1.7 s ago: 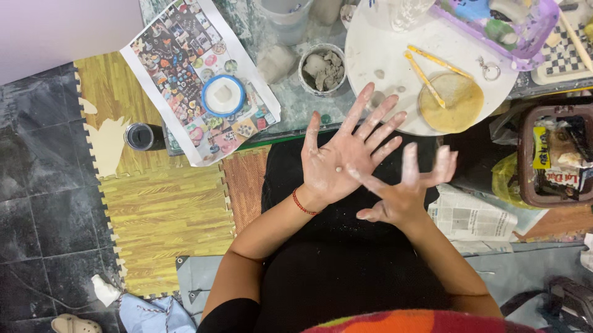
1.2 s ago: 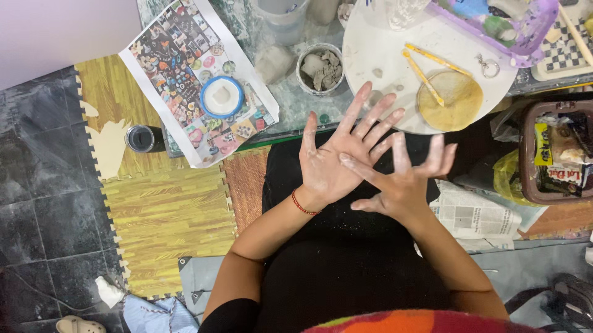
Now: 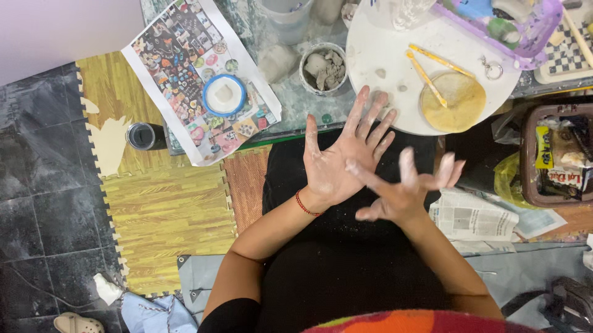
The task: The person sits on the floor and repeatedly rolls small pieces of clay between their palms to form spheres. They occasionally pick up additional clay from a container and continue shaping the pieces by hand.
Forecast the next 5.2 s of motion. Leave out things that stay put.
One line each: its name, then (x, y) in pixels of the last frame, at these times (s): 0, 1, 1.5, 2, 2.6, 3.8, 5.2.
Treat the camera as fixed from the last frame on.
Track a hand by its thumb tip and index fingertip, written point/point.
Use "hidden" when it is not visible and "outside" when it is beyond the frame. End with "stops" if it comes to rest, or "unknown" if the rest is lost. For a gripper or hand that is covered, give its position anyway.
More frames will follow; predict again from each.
right hand: (347, 217)/(351, 165) (348, 216)/(352, 165) (354, 214)/(356, 162) (352, 211)/(357, 157) (350, 211)/(354, 159) (350, 213)/(354, 157) (360, 205)/(360, 171)

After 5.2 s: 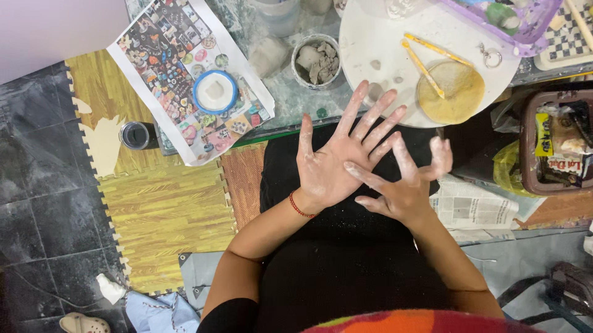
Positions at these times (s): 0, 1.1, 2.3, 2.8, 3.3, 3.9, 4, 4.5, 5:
tiny clay ball: (348, 167) (367, 170) hidden (413, 168) (406, 163) (409, 168) (410, 167) (413, 158) (402, 167)
egg-shaped grey clay piece: (374, 92) (374, 92) (378, 124) (388, 162) (388, 157) (387, 154) (389, 156) (397, 157) (394, 159)
left hand: (302, 111)/(365, 80) (316, 147)/(352, 90) (374, 138)/(375, 113) (385, 175)/(381, 153) (385, 171)/(379, 150) (383, 170)/(380, 145) (386, 172)/(382, 146) (389, 171)/(390, 145) (390, 171)/(390, 152)
right hand: (357, 201)/(356, 167) (369, 171)/(378, 168) (440, 172)/(430, 167) (421, 166)/(421, 162) (409, 164)/(417, 157) (411, 167)/(427, 163) (411, 166)/(427, 163) (414, 160)/(430, 158) (403, 171)/(418, 165)

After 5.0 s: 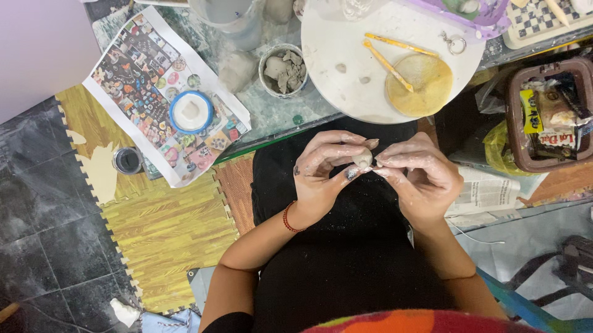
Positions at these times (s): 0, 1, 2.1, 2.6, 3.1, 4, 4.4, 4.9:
egg-shaped grey clay piece: (362, 158) (369, 165) (365, 165) (365, 166) (367, 173) (344, 110) (350, 81) (347, 84)
left hand: (363, 169)/(359, 151) (367, 173)/(368, 159) (364, 173)/(364, 155) (362, 176)/(363, 159) (362, 181)/(363, 166) (339, 118)/(348, 99) (338, 85)/(360, 79) (337, 92)/(360, 74)
right hand: (377, 168)/(390, 160) (377, 177)/(386, 163) (376, 173)/(385, 161) (374, 181)/(384, 161) (375, 184)/(384, 171) (381, 130)/(386, 111) (388, 124)/(390, 107) (382, 124)/(384, 107)

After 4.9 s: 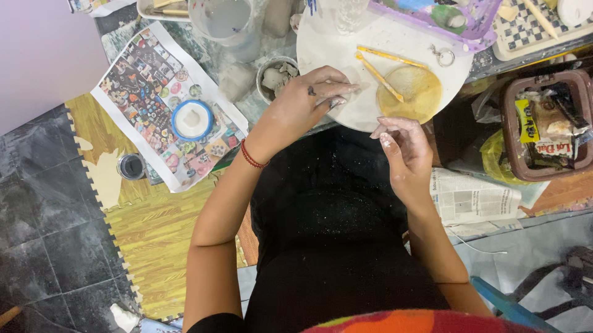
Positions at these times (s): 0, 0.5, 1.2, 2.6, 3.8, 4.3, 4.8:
egg-shaped grey clay piece: (347, 96) (349, 120) (381, 133) (378, 161) (379, 161) (379, 148) (376, 149)
left hand: (336, 103)/(359, 86) (337, 124)/(367, 95) (360, 156)/(357, 126) (367, 184)/(359, 167) (375, 182)/(366, 173) (374, 175)/(361, 154) (371, 168)/(363, 156)
right hand: (380, 134)/(382, 118) (358, 118)/(363, 92) (392, 137)/(393, 119) (388, 165)/(393, 148) (387, 165)/(394, 153) (387, 152)/(394, 141) (386, 151)/(395, 139)

